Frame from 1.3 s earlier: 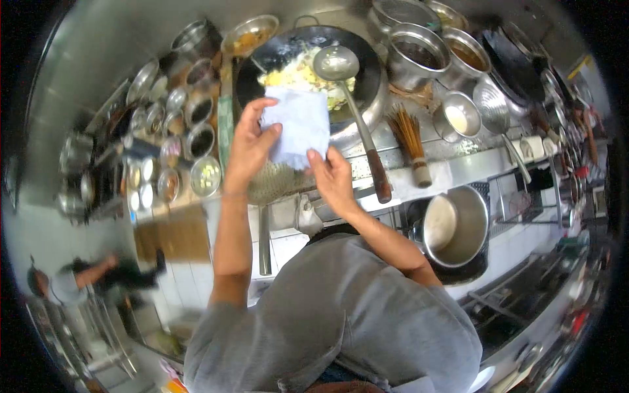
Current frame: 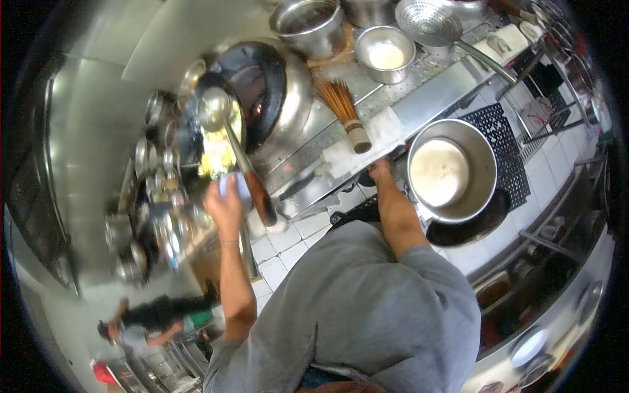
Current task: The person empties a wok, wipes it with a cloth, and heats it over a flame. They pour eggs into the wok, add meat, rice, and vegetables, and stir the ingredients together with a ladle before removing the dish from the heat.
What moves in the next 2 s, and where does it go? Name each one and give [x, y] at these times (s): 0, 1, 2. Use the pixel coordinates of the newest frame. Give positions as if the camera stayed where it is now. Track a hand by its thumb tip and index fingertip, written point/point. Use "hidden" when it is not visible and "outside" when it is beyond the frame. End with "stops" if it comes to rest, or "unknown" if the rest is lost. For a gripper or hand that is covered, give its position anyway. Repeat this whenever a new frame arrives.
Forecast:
folded pale blue cloth: [234, 185] [220, 181] [235, 178]
black wok with food: [211, 133] [199, 127] [203, 132]
metal ladle with wooden handle: [237, 152] [211, 151] [230, 145]
left hand: [232, 177]/[228, 186] [214, 177]/[212, 189] [242, 173]/[237, 181]
right hand: [377, 152]/[372, 154] [385, 147]/[376, 147] [366, 164]/[361, 169]

